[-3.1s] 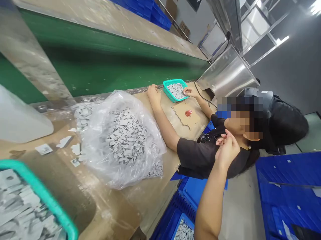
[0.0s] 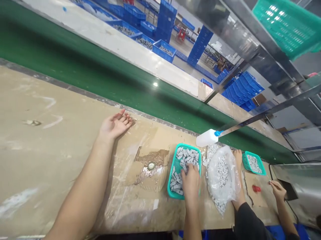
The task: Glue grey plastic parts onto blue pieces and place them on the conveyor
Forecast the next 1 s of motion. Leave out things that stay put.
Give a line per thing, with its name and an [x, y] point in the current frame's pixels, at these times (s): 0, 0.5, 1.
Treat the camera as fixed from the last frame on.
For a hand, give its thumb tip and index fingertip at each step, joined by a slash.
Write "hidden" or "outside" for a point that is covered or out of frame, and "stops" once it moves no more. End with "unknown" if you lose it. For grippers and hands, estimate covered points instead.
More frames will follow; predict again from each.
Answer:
right hand: [187, 169]/[186, 166] [179, 169]/[178, 168] [177, 168]/[179, 172]

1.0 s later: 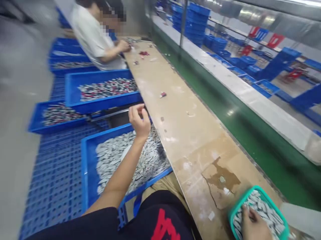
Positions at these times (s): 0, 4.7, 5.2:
right hand: [245, 205]/[244, 212] outside outside

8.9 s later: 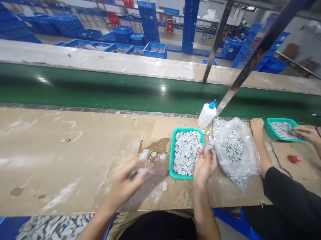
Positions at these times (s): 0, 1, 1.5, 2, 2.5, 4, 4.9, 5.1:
blue piece with white tip: hidden hidden [198, 108] [198, 108] [198, 108] [198, 108] [139, 128] [146, 129]
small grey plastic part: [203, 147] [197, 138] [197, 138] [128, 148] [122, 155] [114, 152] [116, 148] [114, 147]
right hand: [208, 150]/[207, 147] [198, 140]/[198, 137] [197, 141]/[198, 136] [159, 155]/[159, 149] [152, 156]/[153, 151] [148, 158]/[145, 155] [151, 156]/[147, 153] [152, 155]/[147, 149]

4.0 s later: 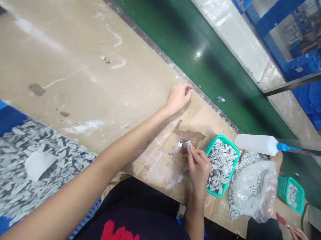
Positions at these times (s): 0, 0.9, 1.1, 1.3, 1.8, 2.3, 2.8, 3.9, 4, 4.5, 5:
blue piece with white tip: [220, 99] [192, 100] [198, 109] [199, 135] [202, 150] [205, 145] [215, 137] [266, 79] stops
small grey plastic part: [188, 144] [209, 154] [209, 153] [215, 156] [212, 154] [215, 147] [222, 134] [256, 79] stops
small grey plastic part: hidden hidden hidden hidden hidden hidden hidden hidden hidden [227, 153] [195, 146]
left hand: [189, 91]/[193, 89] [187, 101]/[189, 89] [192, 117]/[192, 110] [195, 138]/[196, 130] [196, 153]/[201, 147] [198, 149]/[200, 142] [191, 129]/[193, 122] [188, 85]/[189, 82] [180, 88]/[183, 86] stops
right hand: [190, 151]/[188, 145] [194, 152]/[191, 145] [198, 154]/[198, 145] [206, 158]/[211, 152] [205, 159]/[208, 152] [202, 152]/[201, 142] [231, 167]/[230, 158] [221, 156]/[225, 157] [218, 156]/[221, 156] [226, 157]/[223, 150] [196, 151]/[193, 143]

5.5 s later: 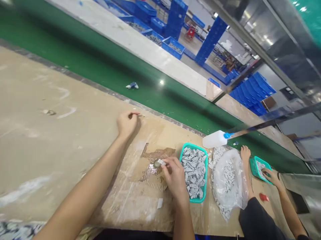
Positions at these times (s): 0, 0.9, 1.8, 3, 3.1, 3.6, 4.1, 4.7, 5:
blue piece with white tip: [236, 143] [236, 143] [236, 143] [236, 143] [236, 143] [236, 143] [236, 143] [236, 143] [206, 131]
small grey plastic part: [160, 162] [153, 157] [157, 161] [153, 166] [153, 165] [151, 165] [151, 165] [163, 163] [165, 164]
left hand: [134, 116]/[139, 114] [131, 114]/[138, 113] [133, 116]/[138, 114] [133, 117]/[139, 115] [134, 117]/[139, 115] [133, 117]/[139, 115] [133, 117]/[140, 115] [176, 124]/[178, 122] [199, 126]/[197, 122]
right hand: [163, 165]/[160, 162] [161, 163]/[159, 157] [161, 165]/[160, 157] [158, 168]/[155, 165] [157, 168]/[155, 165] [156, 169]/[155, 165] [157, 169]/[155, 165] [160, 166]/[158, 169] [162, 168]/[159, 168]

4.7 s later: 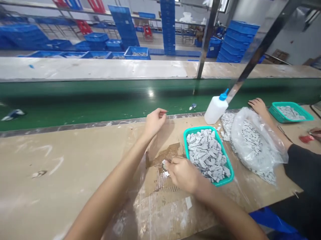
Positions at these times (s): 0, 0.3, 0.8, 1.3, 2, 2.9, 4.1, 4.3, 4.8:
blue piece with white tip: [193, 107] [192, 106] [172, 114] [142, 167] [133, 177] [140, 107] [47, 113] stops
small grey plastic part: [165, 163] [167, 162] [168, 164] [146, 168] [146, 174] [145, 109] [115, 105] stops
left hand: [165, 116]/[167, 114] [193, 107]/[189, 104] [172, 110]/[174, 112] [160, 168]/[160, 161] [161, 173]/[165, 169] [143, 111]/[138, 106] [124, 128]/[130, 123] stops
right hand: [167, 166]/[168, 170] [170, 167]/[169, 168] [170, 166]/[170, 170] [172, 165]/[158, 161] [172, 168]/[151, 170] [184, 149]/[179, 138] [193, 141]/[189, 145] [198, 141]/[191, 147] [187, 140]/[188, 141]

